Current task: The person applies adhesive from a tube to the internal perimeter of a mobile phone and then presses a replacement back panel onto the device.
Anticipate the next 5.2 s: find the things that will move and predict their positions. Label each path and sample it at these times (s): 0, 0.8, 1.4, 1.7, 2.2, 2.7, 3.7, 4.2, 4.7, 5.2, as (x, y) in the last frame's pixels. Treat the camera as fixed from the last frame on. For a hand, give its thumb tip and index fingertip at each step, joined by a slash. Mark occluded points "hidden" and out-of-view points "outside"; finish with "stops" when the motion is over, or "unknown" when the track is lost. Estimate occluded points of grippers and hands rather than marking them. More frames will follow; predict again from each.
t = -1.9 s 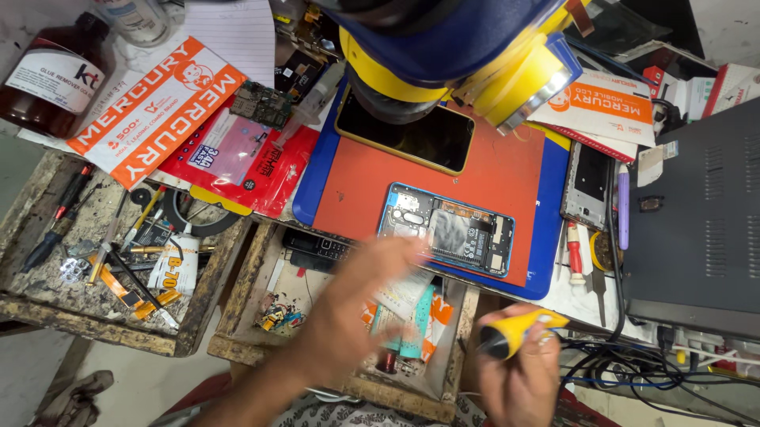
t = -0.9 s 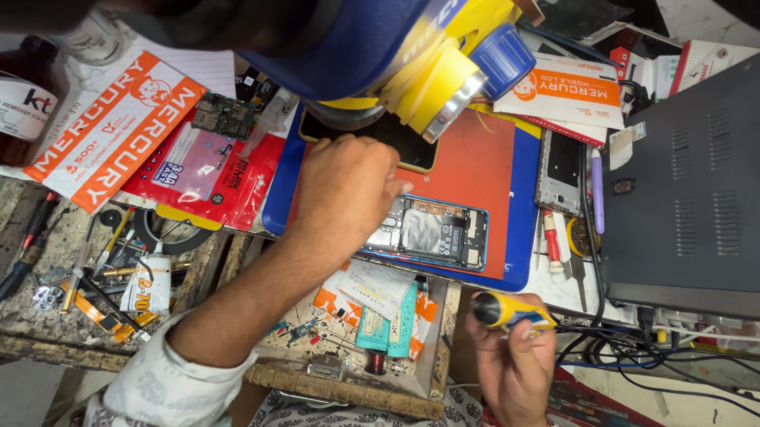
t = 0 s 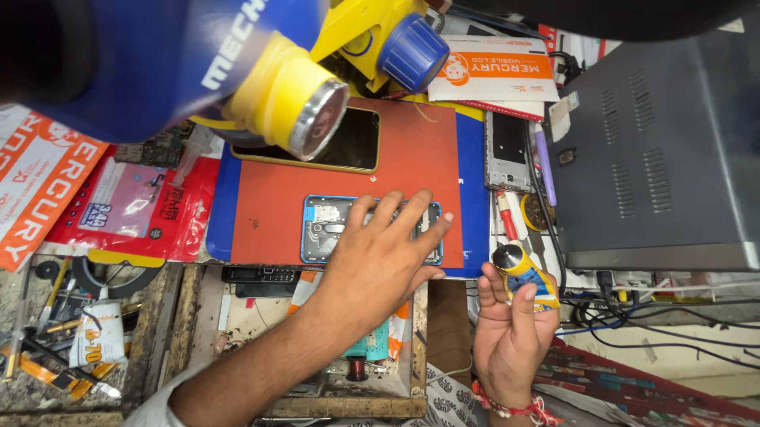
yellow and blue adhesive tube: (526, 278) (529, 280) (529, 276) (517, 275) (407, 306) (382, 326) (347, 183) (347, 185) (345, 193) (344, 184)
left hand: (437, 280)/(447, 218) (425, 297)/(397, 215) (363, 308)/(401, 281) (325, 330)/(318, 267) (370, 343)/(353, 315) (372, 364)/(326, 311) (329, 266)/(283, 214) (327, 266)/(285, 213) (328, 267)/(287, 212) (329, 270)/(289, 218)
right hand: (530, 285)/(524, 261) (547, 309)/(535, 264) (550, 303)/(531, 265) (536, 300)/(524, 258) (429, 294)/(411, 280) (407, 334)/(392, 297) (337, 193)/(336, 173) stops

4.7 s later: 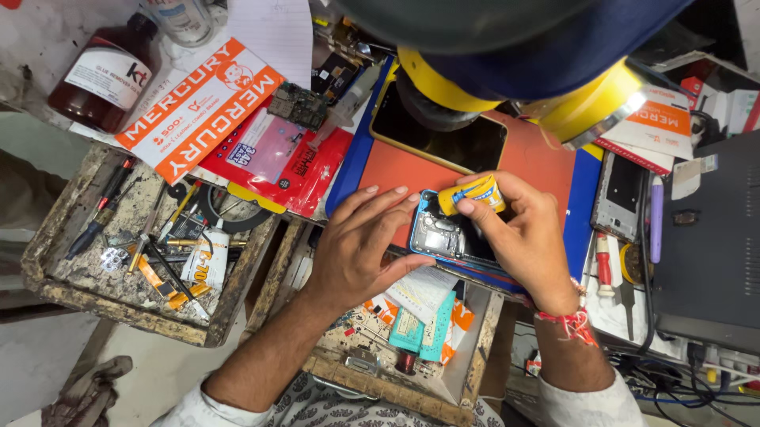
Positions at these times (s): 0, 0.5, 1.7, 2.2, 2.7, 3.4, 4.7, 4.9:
yellow and blue adhesive tube: (469, 196) (471, 187) (483, 184) (499, 189) (518, 196) (545, 209) (595, 229) (602, 233)
left hand: (428, 262)/(412, 199) (428, 265)/(412, 204) (429, 265)/(413, 211) (429, 266)/(412, 214) (429, 266)/(413, 217) (431, 270)/(415, 219) stops
right hand: (462, 195)/(461, 181) (461, 192)/(461, 177) (472, 185)/(475, 174) (488, 188)/(492, 177) (506, 196)/(512, 190) (535, 208)/(539, 202) (586, 227)/(591, 217) (593, 229)/(598, 220)

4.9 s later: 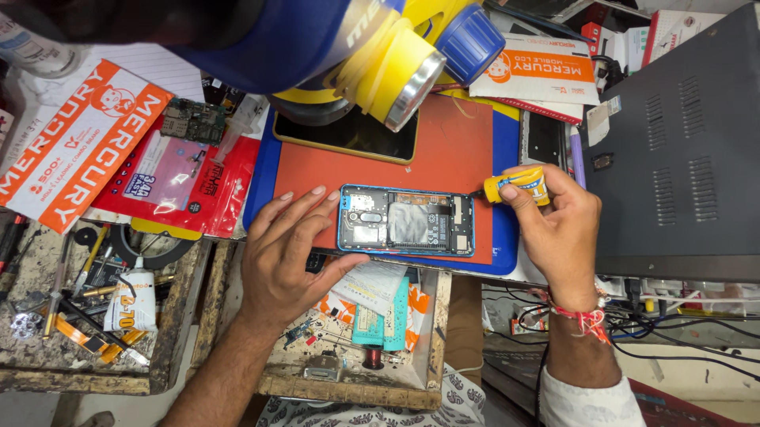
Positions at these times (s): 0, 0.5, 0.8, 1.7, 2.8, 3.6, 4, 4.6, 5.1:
yellow and blue adhesive tube: (514, 186) (522, 198) (522, 203) (522, 226) (519, 256) (501, 251) (496, 252) (475, 247) (471, 247)
right hand: (504, 184)/(509, 174) (513, 195)/(517, 185) (513, 203)/(517, 191) (515, 224)/(517, 212) (513, 252)/(517, 237) (493, 250)/(496, 235) (486, 250)/(490, 235) (469, 248)/(472, 231) (463, 247)/(466, 230)

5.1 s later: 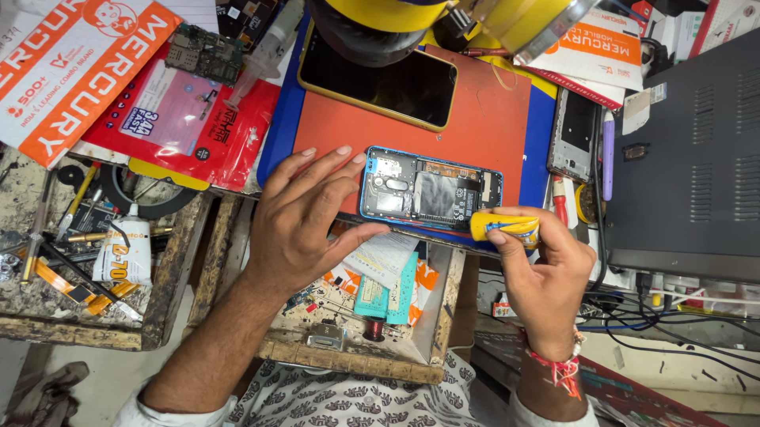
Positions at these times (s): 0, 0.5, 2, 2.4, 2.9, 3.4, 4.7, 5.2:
yellow and blue adhesive tube: (503, 228) (478, 223) (439, 214) (417, 210) (412, 205) (410, 202) (411, 146) (411, 135)
right hand: (495, 227)/(501, 210) (470, 223)/(477, 207) (430, 214)/(438, 195) (408, 211)/(413, 192) (405, 206)/(409, 187) (404, 203)/(407, 184) (401, 149)/(411, 131) (399, 137)/(408, 118)

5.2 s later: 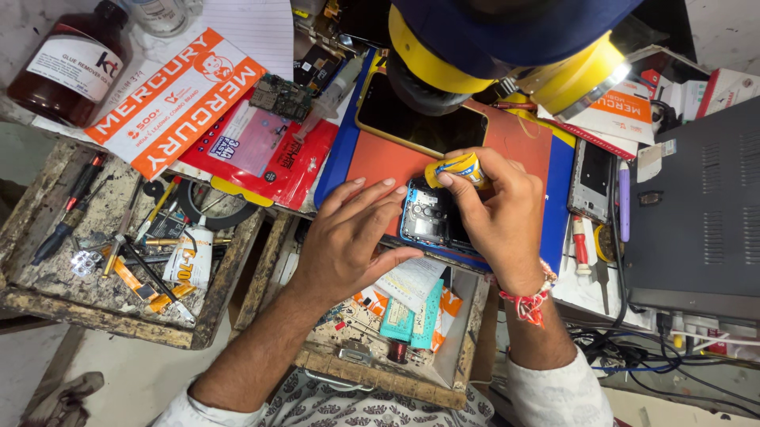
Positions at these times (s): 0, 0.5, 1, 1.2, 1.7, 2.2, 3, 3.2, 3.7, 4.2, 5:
yellow and blue adhesive tube: (455, 172) (476, 176) (509, 188) (523, 195) (567, 215) (584, 242) (539, 311) (409, 345) (299, 311) hidden hidden
left hand: (417, 260)/(399, 201) (415, 261)/(399, 205) (416, 262)/(404, 203) (417, 262)/(403, 205) (419, 263)/(403, 207) (419, 264)/(403, 209) (439, 302)/(413, 229) (457, 390)/(454, 307) (350, 308)/(329, 267) (327, 309)/(303, 241) (368, 327)/(360, 281)
right hand: (445, 173)/(453, 157) (467, 176)/(476, 163) (499, 189)/(511, 176) (512, 195)/(526, 184) (556, 208)/(567, 199) (575, 238)/(584, 227) (557, 320)/(541, 289) (429, 344)/(393, 304) (402, 344)/(401, 330) (612, 164)/(629, 147) (532, 106)/(635, 11)

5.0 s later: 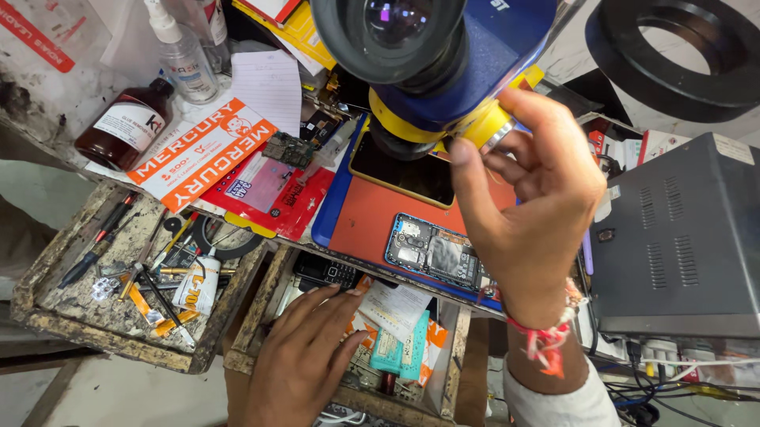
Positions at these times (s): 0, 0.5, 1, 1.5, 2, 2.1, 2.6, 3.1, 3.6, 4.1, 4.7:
dark phone back panel: hidden hidden hidden hidden hidden hidden (602, 119) (617, 123) (523, 362) (524, 414) (483, 406)
thin yellow rubber band: (486, 126) (485, 127) (485, 123) (492, 139) (485, 210) (470, 191) stops
left hand: (362, 338)/(354, 294) (360, 340)/(352, 295) (367, 344)/(360, 298) (367, 347)/(359, 301) (365, 347)/(358, 302) (368, 347)/(364, 301) (371, 345)/(369, 303) (389, 361)/(388, 320) (467, 376)/(474, 324) (470, 421)/(449, 372) (482, 383)/(477, 364)
right hand: (456, 142)/(502, 90) (470, 140)/(511, 135) (460, 119)/(519, 133) (490, 148)/(502, 142) (507, 202)/(510, 198) (516, 205)/(512, 196) (571, 150)/(572, 128) (609, 145)/(604, 140) (527, 410)/(537, 394) (526, 412)/(483, 369) (537, 424)/(464, 371)

